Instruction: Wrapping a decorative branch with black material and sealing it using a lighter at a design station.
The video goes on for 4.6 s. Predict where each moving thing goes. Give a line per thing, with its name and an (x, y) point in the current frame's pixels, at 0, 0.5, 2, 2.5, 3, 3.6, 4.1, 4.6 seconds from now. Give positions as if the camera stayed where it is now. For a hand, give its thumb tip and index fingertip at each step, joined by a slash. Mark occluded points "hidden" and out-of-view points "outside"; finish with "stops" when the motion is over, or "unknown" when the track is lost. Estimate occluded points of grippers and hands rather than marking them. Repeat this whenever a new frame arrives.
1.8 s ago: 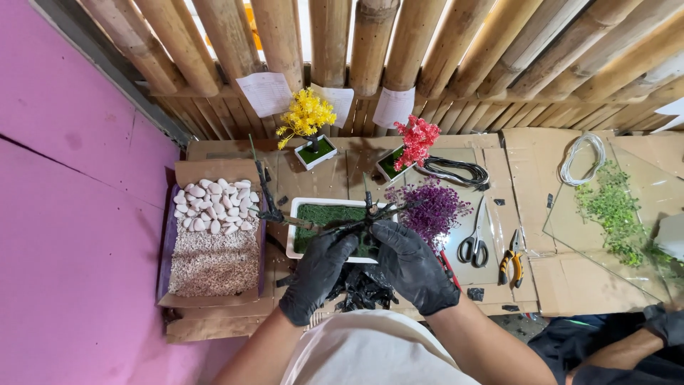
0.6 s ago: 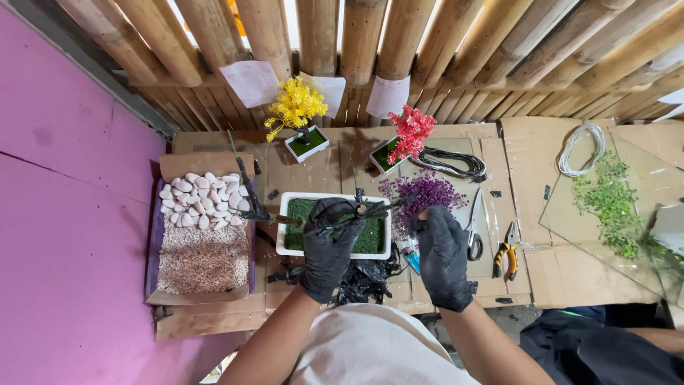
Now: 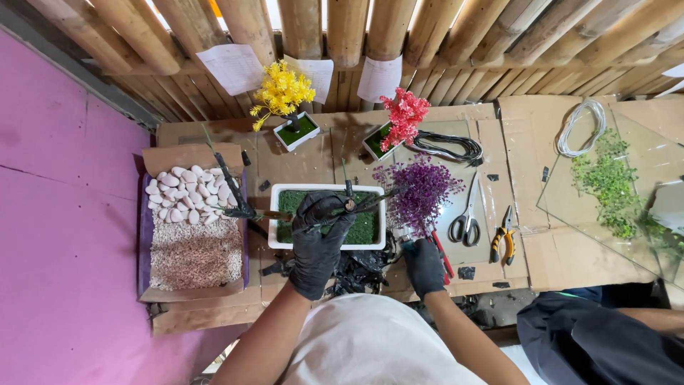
blue lighter: (407, 244) (428, 232) (382, 219) (398, 217) (416, 210) (424, 200) (426, 205) (408, 197)
right hand: (402, 250)/(412, 249) (419, 238)/(413, 237) (374, 230)/(387, 210) (384, 230)/(394, 216) (404, 222)/(405, 205) (408, 209)/(406, 202) (409, 212)/(408, 206) (395, 211)/(393, 199)

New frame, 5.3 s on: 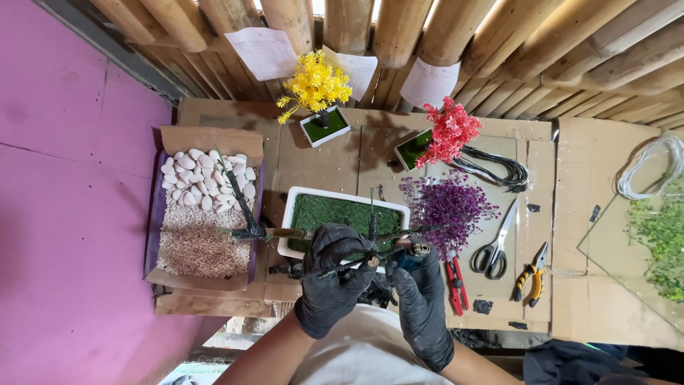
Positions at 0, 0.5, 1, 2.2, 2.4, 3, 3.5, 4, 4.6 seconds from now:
blue lighter: (416, 251) (417, 246) (421, 252) (428, 262) (425, 264) (393, 285) (384, 281) (401, 281) (446, 288)
left hand: (373, 254)/(369, 250) (374, 254)/(370, 248) (376, 259)/(371, 249) (372, 265)/(374, 257) (367, 272)/(370, 258) (315, 300)/(320, 282) (294, 317)/(298, 299) (305, 315)/(314, 300) (315, 294)/(324, 280)
right hand: (400, 268)/(406, 239) (389, 266)/(406, 235) (388, 263)/(403, 240) (394, 266)/(411, 241) (395, 268)/(406, 241) (380, 277)/(380, 272) (373, 272)/(383, 255) (381, 268)/(384, 266) (423, 283)/(434, 256)

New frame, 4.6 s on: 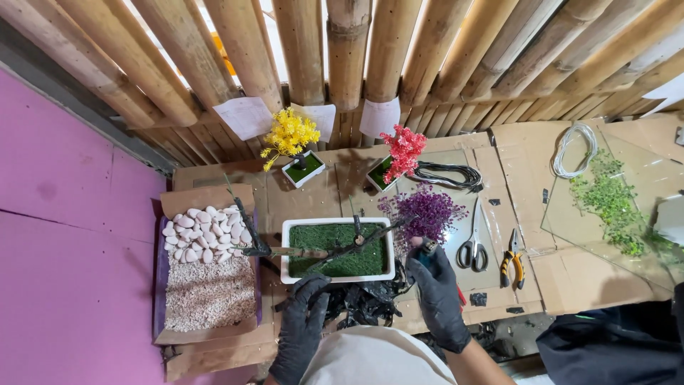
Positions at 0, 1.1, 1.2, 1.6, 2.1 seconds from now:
blue lighter: (426, 251) hidden hidden (425, 285) (425, 285)
left hand: (323, 292)/(329, 281) (298, 309)/(295, 290) (298, 308)/(295, 295) (315, 312)/(311, 307) (287, 271)/(284, 266)
right hand: (411, 261)/(415, 239) (424, 291)/(431, 276) (424, 289)/(431, 276) (416, 294)/(420, 282) (390, 263)/(389, 257)

